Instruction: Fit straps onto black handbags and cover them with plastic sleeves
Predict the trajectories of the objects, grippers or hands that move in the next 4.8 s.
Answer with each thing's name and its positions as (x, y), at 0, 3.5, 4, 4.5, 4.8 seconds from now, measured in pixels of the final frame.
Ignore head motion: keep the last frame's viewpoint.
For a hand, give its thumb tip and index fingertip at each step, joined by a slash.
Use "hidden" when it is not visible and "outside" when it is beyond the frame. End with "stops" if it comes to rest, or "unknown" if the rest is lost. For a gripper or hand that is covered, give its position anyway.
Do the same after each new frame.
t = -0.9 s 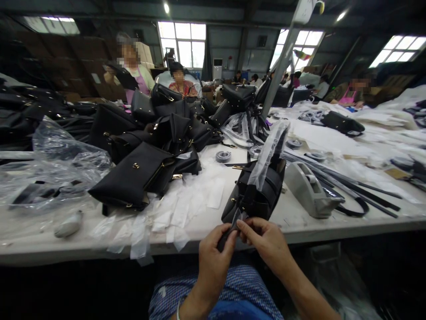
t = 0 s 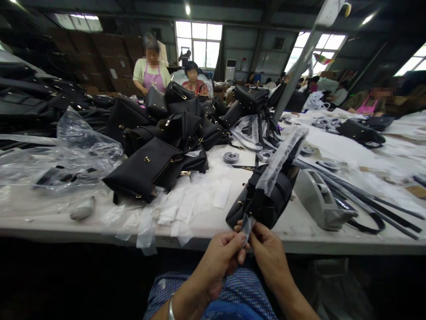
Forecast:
black handbag with gold clasp: hidden (192, 126) (190, 110) (233, 71) (258, 211)
left hand: (247, 233)/(250, 248) (192, 132)/(184, 126) (184, 110)/(180, 110) (209, 35)/(198, 44) (290, 158)/(285, 147)

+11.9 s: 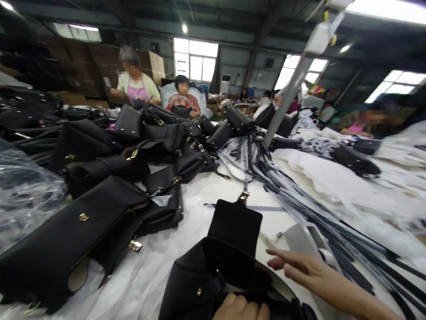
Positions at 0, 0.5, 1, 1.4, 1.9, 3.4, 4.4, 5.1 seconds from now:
black handbag with gold clasp: hidden (218, 277) (220, 261) (226, 257) (230, 251) (241, 220) stops
black strap in plastic sleeve: hidden hidden hidden (337, 231) (335, 223) outside outside outside
right hand: (280, 259)/(265, 249) (309, 311)/(272, 304) (384, 279)/(360, 267) (339, 235)/(341, 229) (336, 224)/(339, 221) outside outside outside

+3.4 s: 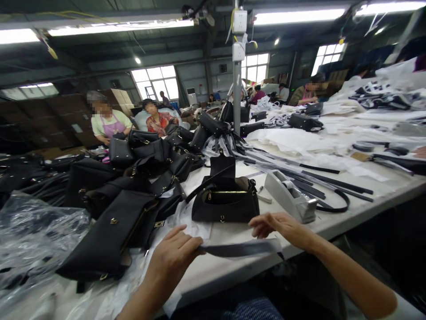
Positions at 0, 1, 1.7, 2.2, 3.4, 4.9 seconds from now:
black handbag with gold clasp: (225, 201) (225, 201) (225, 201) (225, 201) (222, 191) (240, 217)
black strap in plastic sleeve: (216, 249) (217, 255) (222, 252) (222, 229) (206, 223) (217, 221)
left hand: (204, 247)/(202, 245) (217, 253)/(214, 262) (227, 255)/(223, 261) (216, 232)/(226, 223) (201, 225)/(210, 218) (253, 199)/(241, 208)
right hand: (261, 215)/(247, 229) (258, 251)/(255, 253) (257, 233)/(252, 237) (259, 231)/(252, 224) (222, 183)/(223, 179) (252, 206)/(246, 193)

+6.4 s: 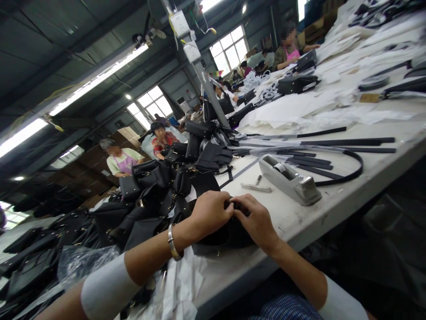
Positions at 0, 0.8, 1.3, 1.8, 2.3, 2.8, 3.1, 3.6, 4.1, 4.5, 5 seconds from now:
black strap in plastic sleeve: (199, 230) (226, 209) (230, 209) (230, 214) (230, 215) (230, 215) (224, 218) (224, 217) (220, 221) (215, 233) (218, 229)
off-white stick tool: (256, 188) (256, 188) (256, 188) (256, 188) (256, 188) (256, 188) (256, 188) (251, 187) (258, 197) (240, 220) (240, 219)
left hand: (231, 204)/(228, 207) (225, 207)/(227, 203) (228, 214)/(234, 207) (235, 220)/(235, 211) (232, 222)/(232, 212) (232, 221)/(231, 211) (233, 220)/(231, 214) (230, 216)/(223, 210) (228, 220)/(222, 211) (226, 236)/(228, 234) (227, 232)/(226, 228)
right hand: (235, 207)/(231, 201) (233, 211)/(230, 205) (233, 212)/(234, 213) (245, 212)/(249, 216) (269, 214)/(270, 217) (276, 211)/(272, 210) (243, 214)/(237, 211) (244, 187)/(245, 182) (247, 202)/(248, 196) (233, 230)/(234, 223) (234, 226)/(236, 225)

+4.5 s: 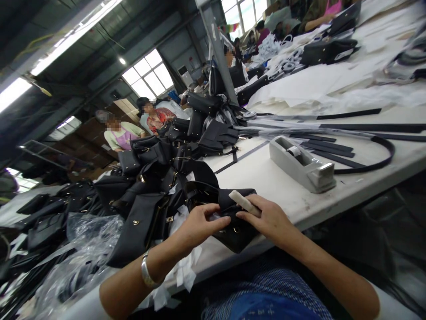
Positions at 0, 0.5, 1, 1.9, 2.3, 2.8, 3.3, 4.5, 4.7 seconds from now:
black handbag with gold clasp: (225, 218) (226, 215) (226, 214) (220, 214) (220, 213) (223, 209) (227, 208) (215, 217) (214, 217)
black strap in plastic sleeve: (218, 214) (221, 211) (222, 213) (225, 223) (225, 223) (226, 217) (228, 203) (206, 187) (201, 178)
off-white stick tool: (245, 204) (245, 202) (271, 211) (258, 229) (257, 230) (247, 229) (272, 178) hidden hidden
small metal driver tool: hidden hidden (244, 220) (238, 227) (235, 227) (232, 223) hidden hidden hidden
left hand: (231, 219)/(232, 216) (232, 214)/(230, 210) (233, 214)/(233, 208) (235, 224)/(233, 218) (233, 225)/(230, 220) (229, 222)/(228, 221) (228, 201)/(231, 199) (193, 196)/(197, 185) (169, 188)/(174, 180)
right hand: (237, 212)/(238, 206) (238, 208)/(241, 207) (253, 212)/(258, 222) (240, 226)/(246, 234) (239, 230)/(245, 239) (234, 226)/(239, 232) (260, 181)/(260, 178) (220, 185)/(214, 184) (232, 176)/(230, 180)

